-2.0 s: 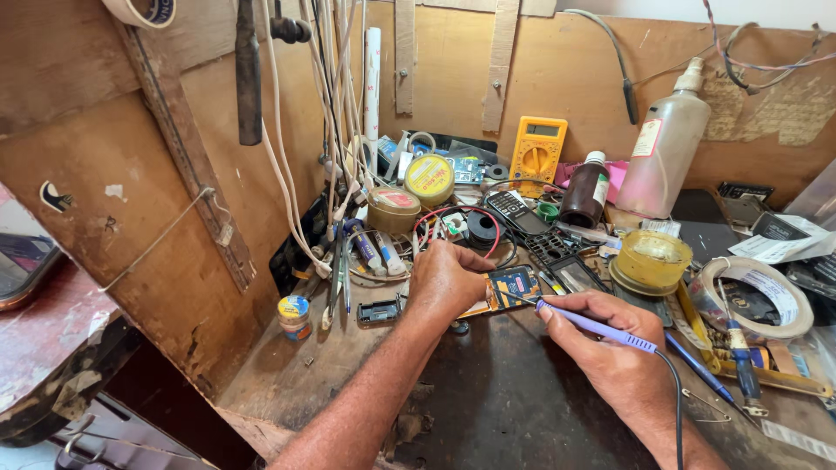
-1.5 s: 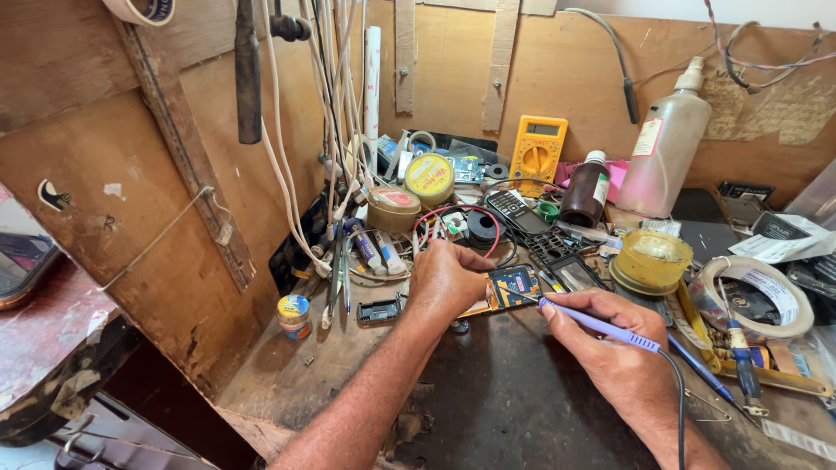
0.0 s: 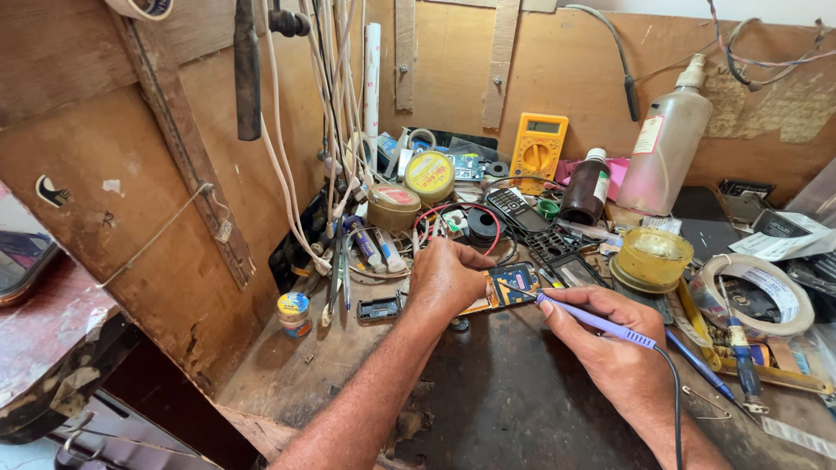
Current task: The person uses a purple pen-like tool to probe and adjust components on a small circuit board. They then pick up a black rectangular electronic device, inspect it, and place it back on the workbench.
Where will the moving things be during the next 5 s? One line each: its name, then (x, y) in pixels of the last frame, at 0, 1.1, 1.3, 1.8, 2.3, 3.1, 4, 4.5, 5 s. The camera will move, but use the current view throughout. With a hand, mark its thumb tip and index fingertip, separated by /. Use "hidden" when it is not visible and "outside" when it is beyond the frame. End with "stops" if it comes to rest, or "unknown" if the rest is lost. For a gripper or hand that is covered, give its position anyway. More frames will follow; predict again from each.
left hand: (495, 288)/(488, 261) (492, 288)/(488, 262) (491, 289)/(488, 262) (493, 286)/(488, 261) (496, 286)/(488, 261) (492, 287)/(489, 261) (493, 288)/(489, 261) (496, 309)/(482, 254) (493, 306)/(481, 240)
right hand: (546, 313)/(543, 297) (546, 311)/(542, 297) (546, 311)/(543, 297) (547, 311)/(544, 296) (550, 312)/(546, 297) (549, 314)/(546, 298) (550, 316)/(548, 300) (560, 303)/(558, 281) (559, 311)/(556, 300)

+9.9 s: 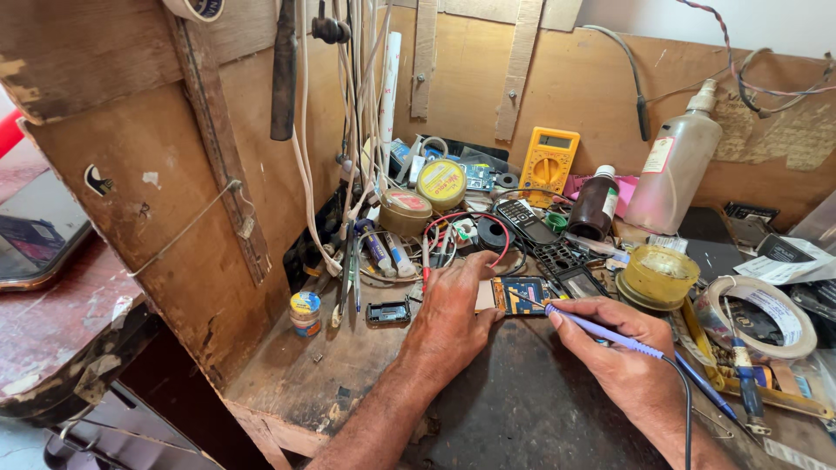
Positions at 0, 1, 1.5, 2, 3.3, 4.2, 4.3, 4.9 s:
purple soldering iron: (598, 330) (598, 328) (597, 328) (597, 328) (608, 326) (640, 316) (641, 316) (615, 334)
phone circuit board with white screen: (507, 296) (507, 297) (506, 297) (507, 297) (508, 297) (494, 288) (491, 288) (508, 288)
left hand: (499, 314)/(494, 258) (498, 314)/(494, 257) (498, 313)/(494, 258) (498, 313)/(495, 257) (498, 314)/(494, 260) (487, 314)/(473, 266) (483, 314)/(473, 267) (493, 268)/(486, 257)
right hand: (559, 326)/(555, 308) (559, 324)/(556, 307) (558, 325)/(554, 305) (557, 325)/(553, 306) (570, 316)/(571, 293) (613, 297)/(599, 299) (614, 296)/(599, 297) (580, 318)/(579, 303)

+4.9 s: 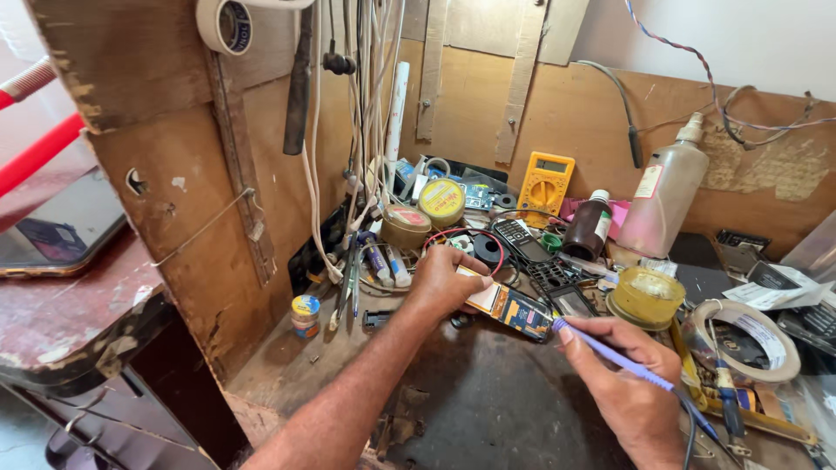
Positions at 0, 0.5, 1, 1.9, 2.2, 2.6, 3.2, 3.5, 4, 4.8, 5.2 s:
purple soldering iron: (605, 351) (598, 355) (596, 357) (596, 358) stops
left hand: (491, 284)/(484, 274) (498, 304)/(488, 274) stops
right hand: (571, 335)/(570, 320) (563, 346)/(566, 329) (559, 346)/(562, 329) (558, 349)/(562, 332) stops

